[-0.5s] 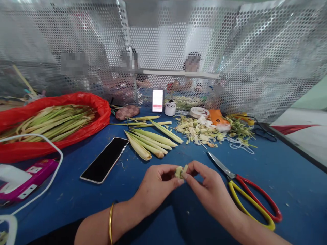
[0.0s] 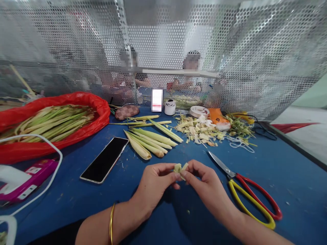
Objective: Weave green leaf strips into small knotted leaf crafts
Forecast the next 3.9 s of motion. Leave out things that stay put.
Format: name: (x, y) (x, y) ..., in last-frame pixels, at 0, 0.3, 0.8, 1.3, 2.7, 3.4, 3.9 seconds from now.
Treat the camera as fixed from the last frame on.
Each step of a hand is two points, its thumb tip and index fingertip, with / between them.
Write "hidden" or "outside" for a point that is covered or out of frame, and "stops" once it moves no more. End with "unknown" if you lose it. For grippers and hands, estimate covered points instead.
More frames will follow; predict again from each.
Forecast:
left hand: (186, 173)/(186, 167) (179, 167)/(178, 165) (185, 175)/(186, 169) (186, 176)/(185, 172) (181, 176)/(179, 175) (181, 177)/(181, 174) (181, 176)/(181, 168)
right hand: (181, 169)/(186, 179) (186, 173)/(184, 172) (185, 170)/(184, 175) (184, 170)/(187, 172) (183, 175)/(183, 174) stops

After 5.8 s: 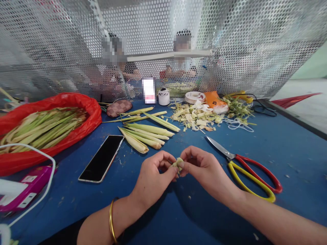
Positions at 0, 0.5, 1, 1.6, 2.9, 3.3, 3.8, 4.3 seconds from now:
woven green leaf knot: (179, 164) (178, 163) (176, 161) (176, 161) (186, 176) (187, 177) (195, 187) (184, 163)
left hand: (182, 166)/(178, 165) (182, 164)/(176, 163) (180, 163)/(175, 164) (176, 163)/(173, 159) (185, 180)/(187, 183) (194, 185)/(190, 189) (203, 181)/(195, 199) (195, 162)/(189, 177)
right hand: (177, 161)/(181, 163) (178, 163)/(183, 159) (182, 163)/(178, 166) (179, 162)/(183, 163) (179, 162)/(183, 167) (179, 161)/(183, 167) (179, 162)/(182, 168) (184, 155)/(190, 162)

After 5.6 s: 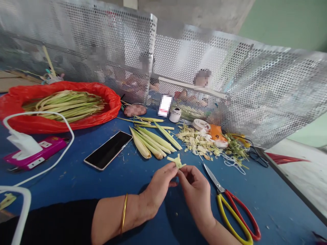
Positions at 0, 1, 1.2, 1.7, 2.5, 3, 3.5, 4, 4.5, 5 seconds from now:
woven green leaf knot: (177, 162) (176, 163) (176, 165) (175, 168) (179, 168) (180, 168) (180, 168) (182, 169) (179, 170) (181, 175)
left hand: (178, 168)/(183, 171) (181, 166)/(181, 166) (182, 169)/(180, 164) (180, 171)/(178, 166) (184, 171)/(183, 167) (186, 169)/(185, 172) (183, 172)/(183, 174) (185, 171)/(184, 172) (182, 171)/(181, 170) (184, 163)/(183, 175)
right hand: (178, 169)/(180, 173) (173, 173)/(173, 183) (175, 176)/(177, 188) (171, 185)/(180, 198) (182, 170)/(183, 173) (181, 172)/(181, 182) (184, 174)/(184, 182) (183, 176)/(183, 183) (182, 179)/(183, 191) (186, 167)/(186, 173)

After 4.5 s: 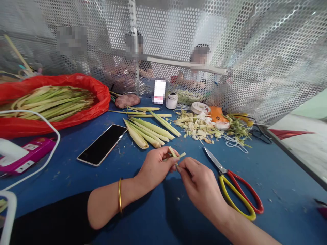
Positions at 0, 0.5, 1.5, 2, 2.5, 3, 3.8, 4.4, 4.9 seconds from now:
woven green leaf knot: (176, 158) (179, 162) (180, 167) (183, 177) (184, 178) (178, 167) (180, 153) (177, 155) (181, 168)
left hand: (180, 159)/(179, 158) (181, 150)/(181, 162) (186, 168)/(182, 172) (189, 171)/(182, 181) (187, 175)/(176, 188) (186, 164)/(179, 174) (184, 156)/(187, 151) (180, 157)/(183, 154) (182, 165)/(189, 167)
right hand: (181, 167)/(182, 178) (183, 154)/(184, 160) (185, 155)/(187, 163) (180, 160)/(182, 166) (180, 158)/(184, 165) (182, 157)/(186, 168) (174, 163)/(170, 170) (174, 168)/(175, 182) (193, 154)/(191, 151)

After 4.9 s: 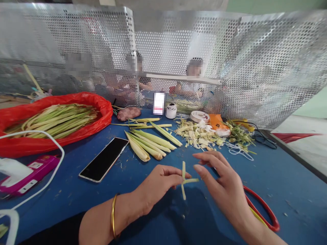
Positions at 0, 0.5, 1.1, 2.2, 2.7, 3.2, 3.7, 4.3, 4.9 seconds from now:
woven green leaf knot: (184, 181) (186, 187) (187, 188) (180, 184) (176, 178) (184, 174) (179, 166) (175, 171) (176, 167)
left hand: (185, 178)/(193, 180) (195, 187)/(194, 190) (194, 183)/(194, 196) (192, 179)/(188, 188) (188, 170)/(181, 182) (187, 170)/(192, 180) (182, 165)/(183, 169) (178, 163)/(179, 169) (185, 171)/(183, 169)
right hand: (195, 166)/(193, 163) (185, 172)/(187, 182) (189, 166)/(187, 174) (188, 163)/(189, 175) (182, 173)/(186, 189) (185, 165)/(191, 182) (179, 173)/(178, 185) (176, 180)/(180, 198) (178, 176)/(180, 191)

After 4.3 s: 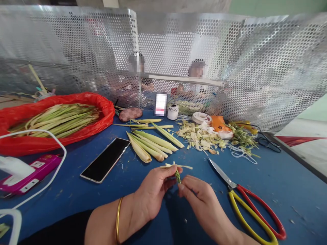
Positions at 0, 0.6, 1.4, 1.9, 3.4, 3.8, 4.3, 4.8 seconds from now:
woven green leaf knot: (177, 173) (178, 168) (183, 167) (181, 170) (182, 168) (181, 168) (186, 173) (188, 179)
left hand: (180, 165)/(182, 171) (188, 173)/(186, 171) (184, 166)/(190, 173) (185, 170)/(184, 172) (186, 167)/(184, 176) (188, 170)/(186, 173) (194, 180)/(192, 177) (194, 186)/(189, 186)
right hand: (179, 182)/(182, 201) (180, 178)/(183, 194) (184, 177)/(184, 197) (178, 181)/(179, 200) (180, 177)/(181, 195) (178, 180)/(178, 194) (190, 169)/(191, 175) (192, 170)/(193, 177)

